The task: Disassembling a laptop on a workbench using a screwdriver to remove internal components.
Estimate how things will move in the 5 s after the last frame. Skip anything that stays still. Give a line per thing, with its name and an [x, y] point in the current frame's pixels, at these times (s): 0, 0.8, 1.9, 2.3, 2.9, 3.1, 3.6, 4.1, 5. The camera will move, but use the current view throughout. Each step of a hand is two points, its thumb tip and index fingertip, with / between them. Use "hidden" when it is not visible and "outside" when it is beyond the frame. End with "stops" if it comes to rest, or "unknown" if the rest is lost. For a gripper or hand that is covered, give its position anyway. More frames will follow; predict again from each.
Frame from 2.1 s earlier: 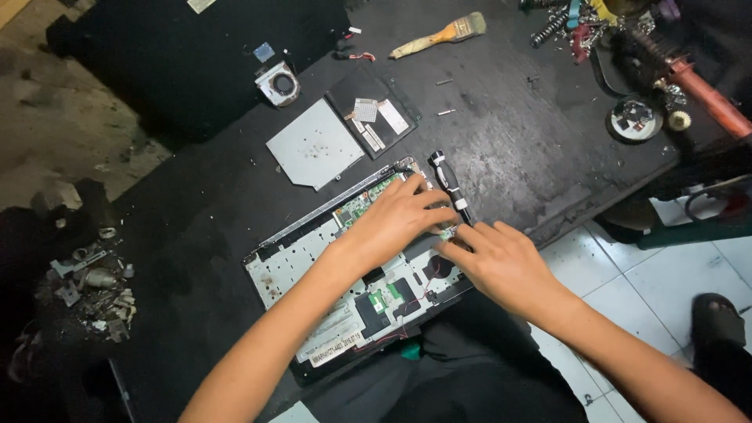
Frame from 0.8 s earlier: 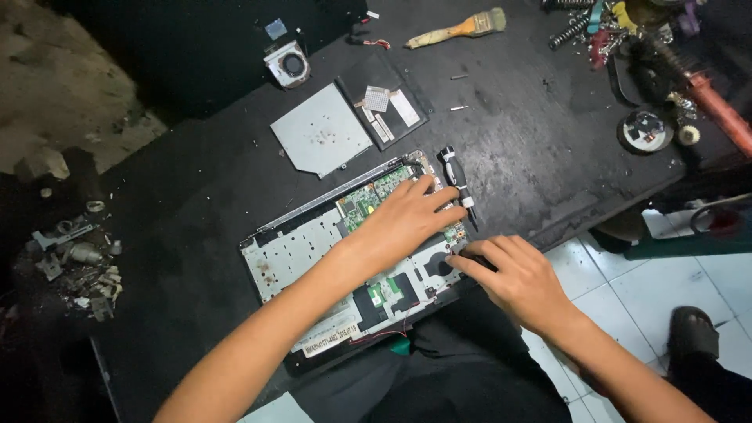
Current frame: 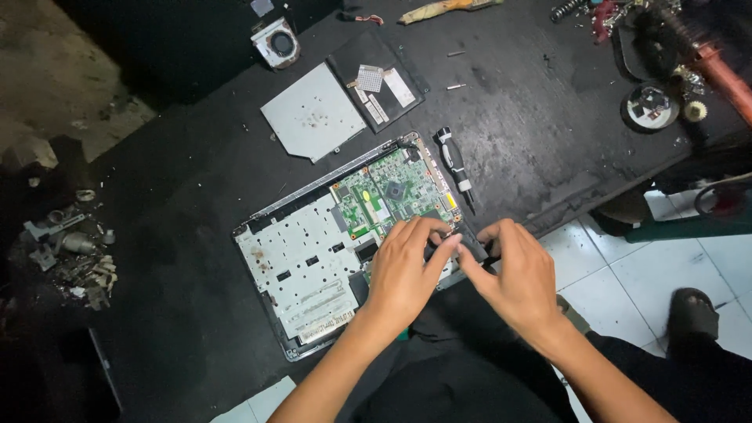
thin red and black wire with connector: [449, 237] [465, 246] [461, 243] [447, 234] [446, 231] stops
left hand: [456, 242]/[447, 234] [464, 246]/[468, 243] [452, 251]/[449, 249] [444, 245]/[444, 239] [441, 241]/[442, 231] [440, 241]/[442, 226] stops
right hand: [459, 250]/[480, 243] [473, 260]/[471, 227] [479, 247]/[470, 237] [474, 236]/[467, 233] [469, 234]/[465, 237] [467, 234]/[460, 235] [471, 233]/[462, 231] [473, 232]/[460, 229] [469, 232]/[455, 228]

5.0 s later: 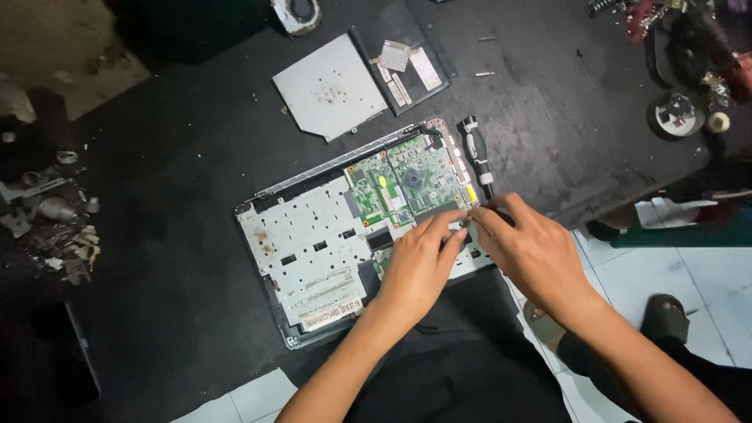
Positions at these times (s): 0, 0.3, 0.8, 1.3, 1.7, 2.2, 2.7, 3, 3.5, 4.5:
thin red and black wire with connector: [465, 222] [465, 220] [467, 224] [459, 245] stops
left hand: [461, 231]/[463, 216] [463, 232]/[463, 216] [452, 236]/[449, 206] [448, 232]/[445, 209] [462, 268]/[468, 230] [460, 272]/[469, 238] [409, 238]/[400, 193] [415, 242]/[393, 188] [417, 242]/[392, 186] [315, 84]/[317, 79]
right hand: [489, 227]/[475, 221] [486, 229]/[474, 222] [503, 233]/[495, 194] [489, 235]/[502, 210] [491, 232]/[505, 211] [491, 234]/[504, 216] [500, 206]/[505, 191] [440, 191]/[436, 159] [442, 200]/[436, 156] [489, 165]/[490, 131]

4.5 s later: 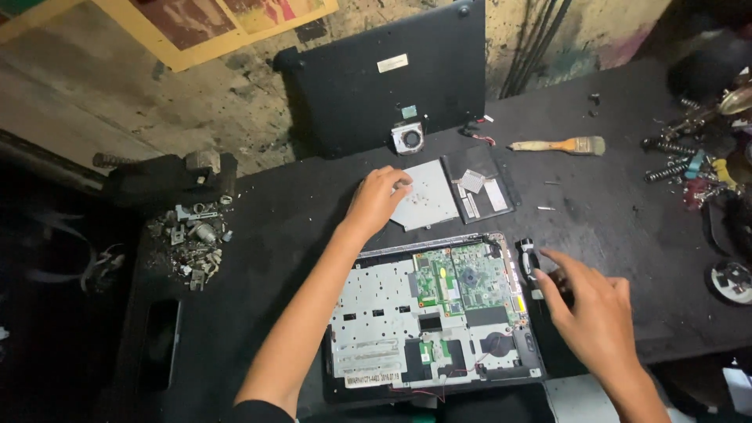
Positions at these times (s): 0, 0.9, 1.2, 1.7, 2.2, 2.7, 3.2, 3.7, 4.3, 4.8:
black and white screwdriver: [531, 270] [531, 270] [529, 258] [536, 257] [591, 307] [549, 351] [542, 369] [447, 286] [407, 238] [394, 252]
tiny metal screw: hidden hidden hidden hidden hidden [477, 343] [477, 340] [444, 264] hidden hidden
left hand: [409, 188]/[411, 184] [420, 179]/[425, 179] [428, 182]/[428, 183] [435, 180]/[430, 180] [467, 321]/[469, 314] [470, 337]/[476, 344] [473, 338]/[479, 342] [438, 318]/[433, 287] [458, 334]/[441, 288] [457, 334]/[441, 291]
right hand: [538, 280]/[543, 252] [530, 281]/[533, 236] [528, 280]/[529, 238] [526, 281]/[529, 243] [605, 326]/[672, 295] [559, 367]/[641, 383] [564, 374]/[633, 417] [467, 265]/[522, 246] [430, 241]/[448, 205] [419, 253]/[420, 223]

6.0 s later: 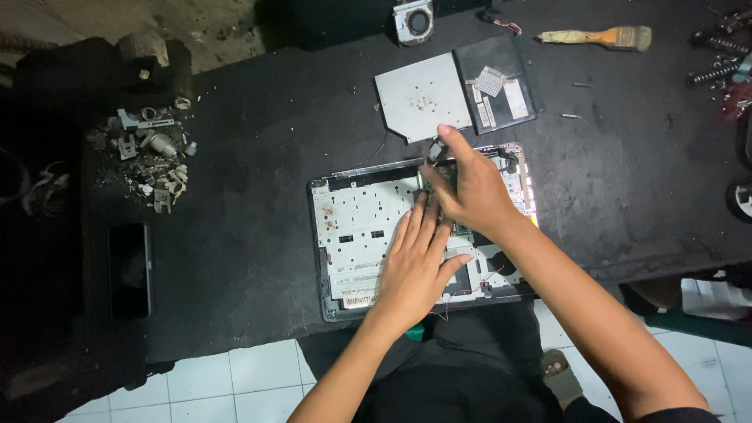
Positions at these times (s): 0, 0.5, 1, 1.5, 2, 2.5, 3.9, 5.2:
black and white screwdriver: [436, 154] [435, 154] [435, 155] [433, 159] [431, 161] [431, 159] [592, 147] [601, 148]
left hand: [471, 255]/[453, 211] [469, 255]/[452, 213] [472, 255]/[454, 214] [472, 255]/[453, 216] [471, 255]/[453, 213] [471, 256]/[453, 212] [475, 253]/[465, 208] [418, 88]/[415, 86]
right hand: [431, 173]/[442, 129] [425, 173]/[438, 125] [427, 169]/[439, 127] [428, 170]/[433, 134] [428, 169]/[428, 138] [433, 172]/[432, 137] [530, 192]/[547, 162] [543, 184]/[553, 157]

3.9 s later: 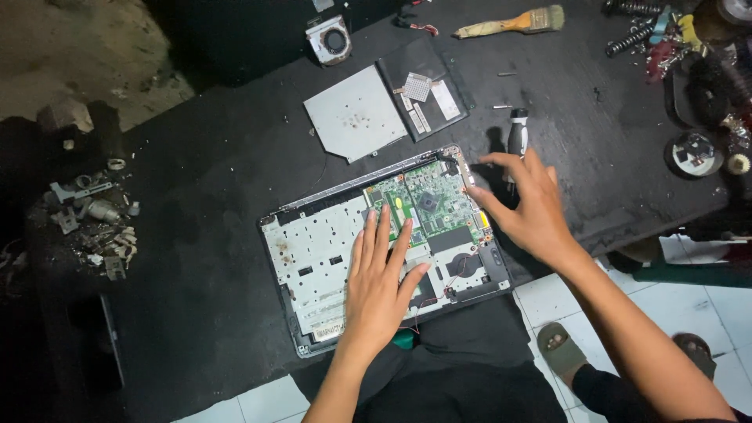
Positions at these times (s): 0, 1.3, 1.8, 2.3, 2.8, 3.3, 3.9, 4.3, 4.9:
black and white screwdriver: [517, 141] [525, 140] [525, 140] [556, 157] [580, 318] [573, 314] [554, 320] [555, 162] [486, 131]
tiny metal screw: hidden hidden [328, 90] [390, 181] [454, 273] [456, 274] [454, 265] hidden hidden
left hand: [427, 265]/[411, 221] [343, 109]/[340, 107] [331, 89]/[328, 93] [424, 234]/[420, 211] [450, 276]/[451, 252] [456, 280]/[456, 264] [448, 271]/[444, 257] [479, 247]/[476, 213] [492, 239]/[469, 187]
right hand: [471, 194]/[481, 160] [482, 183]/[486, 155] [509, 170]/[494, 153] [526, 178]/[626, 121] [693, 343]/[504, 274] [674, 350]/[498, 275] [596, 336]/[493, 275] [523, 161]/[606, 142] [481, 153]/[508, 109]

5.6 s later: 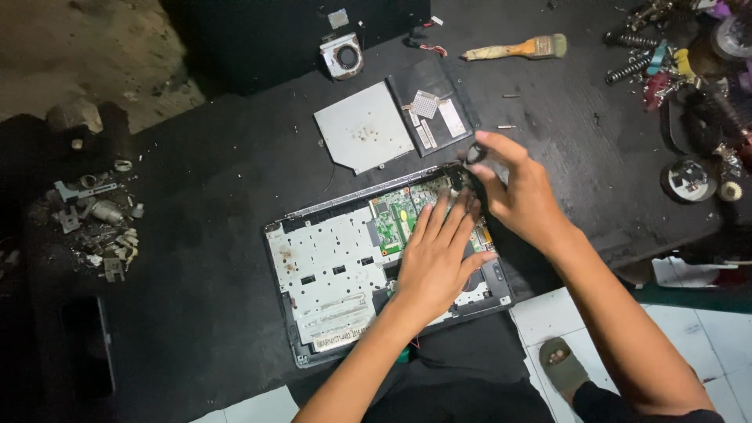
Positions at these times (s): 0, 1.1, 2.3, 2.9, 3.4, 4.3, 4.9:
left hand: [497, 254]/[477, 204] [492, 255]/[475, 210] [495, 254]/[477, 204] [495, 256]/[478, 206] [485, 250]/[480, 217] [372, 110]/[366, 112] [368, 107]/[363, 107]
right hand: [472, 171]/[480, 132] [460, 174]/[481, 123] [479, 169]/[497, 128] stops

